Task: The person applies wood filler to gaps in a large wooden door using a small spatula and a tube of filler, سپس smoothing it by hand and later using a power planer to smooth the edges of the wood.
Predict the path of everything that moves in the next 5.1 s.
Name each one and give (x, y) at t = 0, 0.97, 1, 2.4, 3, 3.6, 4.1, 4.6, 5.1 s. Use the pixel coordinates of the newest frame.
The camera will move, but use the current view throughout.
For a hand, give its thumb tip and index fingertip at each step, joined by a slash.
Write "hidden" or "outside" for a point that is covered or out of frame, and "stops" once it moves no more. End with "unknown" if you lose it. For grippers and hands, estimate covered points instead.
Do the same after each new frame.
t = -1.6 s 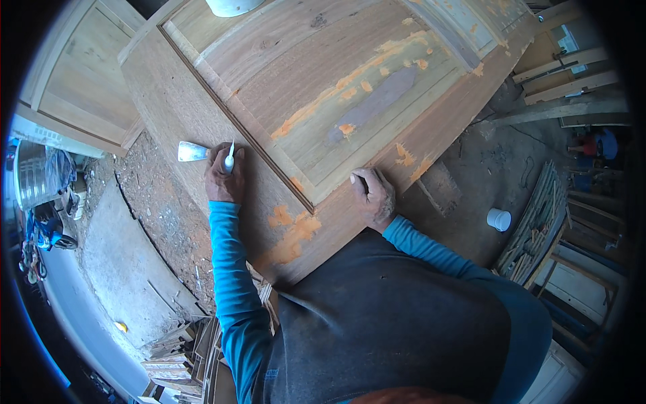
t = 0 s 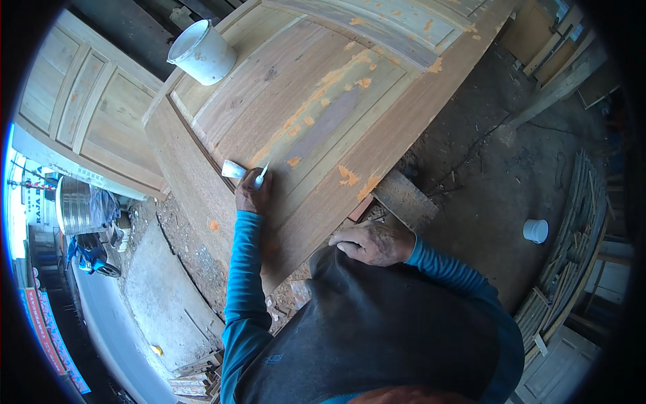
small white glue bottle with nozzle: (259, 180) (299, 132) (300, 132) (382, 83) (418, 40) (416, 45) (420, 56) (425, 53) (423, 50)
metal putty knife: (240, 173) (291, 127) (291, 127) (309, 124) stops
left hand: (269, 173)/(262, 170) (311, 124)/(305, 124) (311, 124)/(305, 125) (392, 85)/(383, 86) (434, 36)/(420, 47) (437, 43)/(420, 49) (439, 51)/(424, 60) (443, 50)/(428, 59) (448, 49)/(432, 54)
right hand: (342, 248)/(334, 244) (513, 233)/(508, 229) (515, 231)/(509, 226) (446, 32)/(440, 28) (454, 21)/(446, 13) (444, 25)/(441, 21) (446, 38)/(447, 31) (451, 38)/(445, 36) (451, 38)/(447, 40)

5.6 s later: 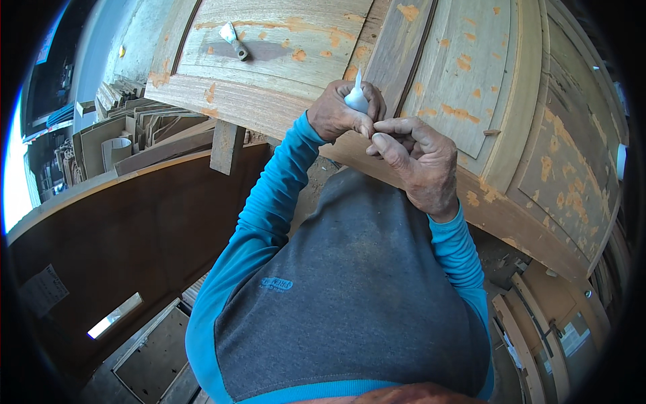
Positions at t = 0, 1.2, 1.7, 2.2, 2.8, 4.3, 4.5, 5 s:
small white glue bottle with nozzle: (356, 99) (378, 99) (377, 99) (383, 103) (422, 115) (475, 103) (475, 98) (472, 97)
left hand: (376, 139)/(369, 119) (407, 133)/(392, 114) (405, 132)/(390, 114) (413, 136)/(398, 118) (429, 128)/(426, 114) (259, 2)/outside outside outside
right hand: (380, 141)/(375, 130) (418, 132)/(410, 124) (415, 132)/(414, 128) (422, 136)/(431, 132) (424, 120)/(429, 104) (466, 101)/(473, 97) (467, 96)/(473, 93) (462, 94)/(471, 90)

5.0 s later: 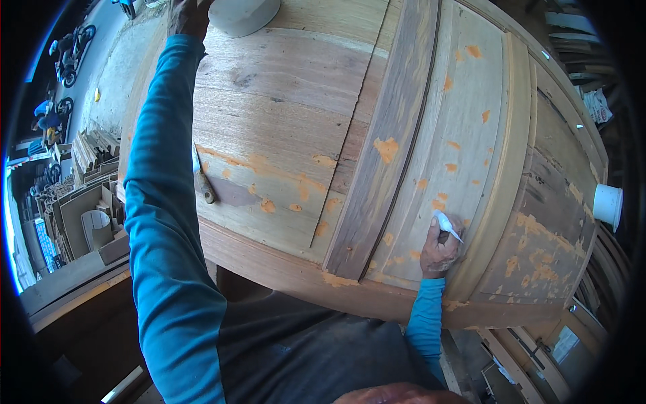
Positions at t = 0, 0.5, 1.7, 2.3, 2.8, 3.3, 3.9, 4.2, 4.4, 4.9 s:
small white glue bottle with nozzle: (444, 223) (442, 217) (250, 242) (236, 249) (233, 249) (236, 232) (247, 200) stops
white plastic bucket of sawdust filler: (242, 12) (229, 155) (229, 155) (229, 155) (229, 155) (229, 155) (229, 155) (229, 155) (229, 155) hidden
left hand: outside (180, 168)/(167, 150) (261, 238)/(254, 227) (243, 242)/(235, 232) (240, 243)/(231, 233) (245, 230)/(232, 216) (257, 198)/(248, 189) stops
right hand: (434, 220)/(444, 216) (432, 216)/(442, 210) (320, 216)/(312, 193) (219, 87)/(224, 83) (204, 101)/(209, 92) (202, 90)/(219, 84) (356, 158)/(359, 152) stops

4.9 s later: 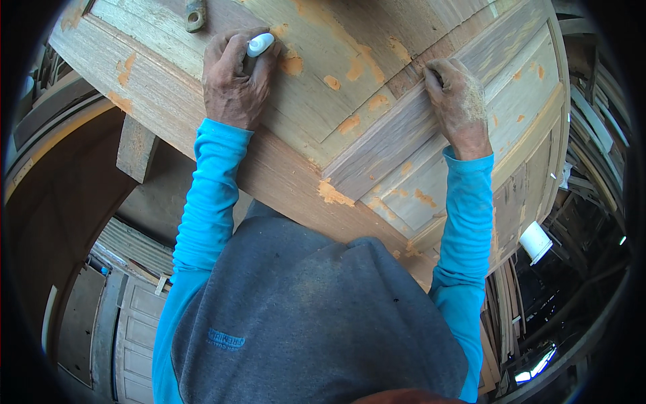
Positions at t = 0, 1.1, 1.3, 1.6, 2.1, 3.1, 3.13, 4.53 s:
right hand: (429, 72)/(431, 67) (419, 71)/(421, 67) (420, 71)/(421, 66) (428, 79)/(427, 74) (422, 74)/(422, 69) (420, 83)/(419, 76) (422, 83)/(420, 77) (433, 73)/(431, 64)

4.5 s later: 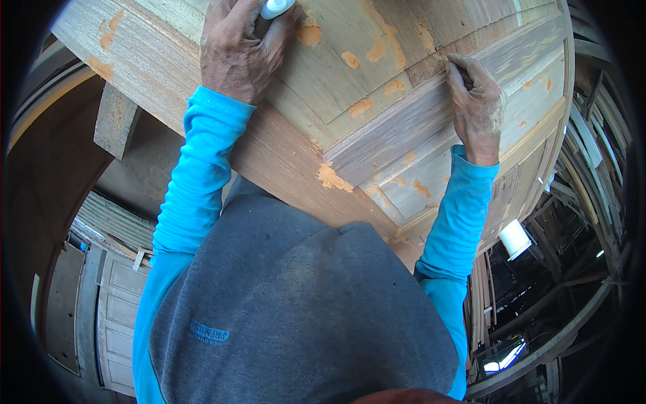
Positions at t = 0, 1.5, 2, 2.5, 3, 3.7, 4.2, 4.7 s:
left hand: (295, 11)/outside (288, 4)/outside (289, 7)/outside (291, 6)/outside (298, 11)/outside (309, 91)/(282, 41) (404, 73)/(433, 43) (395, 65)/(431, 41)
right hand: (453, 67)/(452, 57) (455, 64)/(453, 55) (454, 63)/(453, 54) (448, 56)/(448, 48) (447, 56)/(446, 46) (434, 69)/(442, 47) (416, 70)/(436, 51) (411, 67)/(433, 50)

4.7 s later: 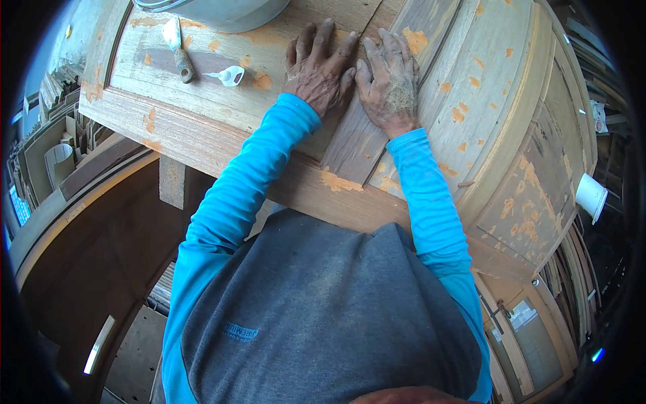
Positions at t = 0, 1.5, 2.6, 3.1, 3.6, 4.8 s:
metal putty knife: (179, 50) (179, 50) (179, 50) (179, 50) (179, 50) (370, 98)
left hand: (350, 71)/(357, 35) (351, 69)/(355, 30) (353, 66)/(354, 27) (351, 73)/(357, 34) (150, 99)/(135, 80) (377, 150)/(371, 113)
right hand: (360, 65)/(367, 41) (365, 62)/(373, 37) (369, 60)/(374, 39) (371, 59)/(376, 41) (382, 61)/(384, 43) (373, 119)/(369, 80)

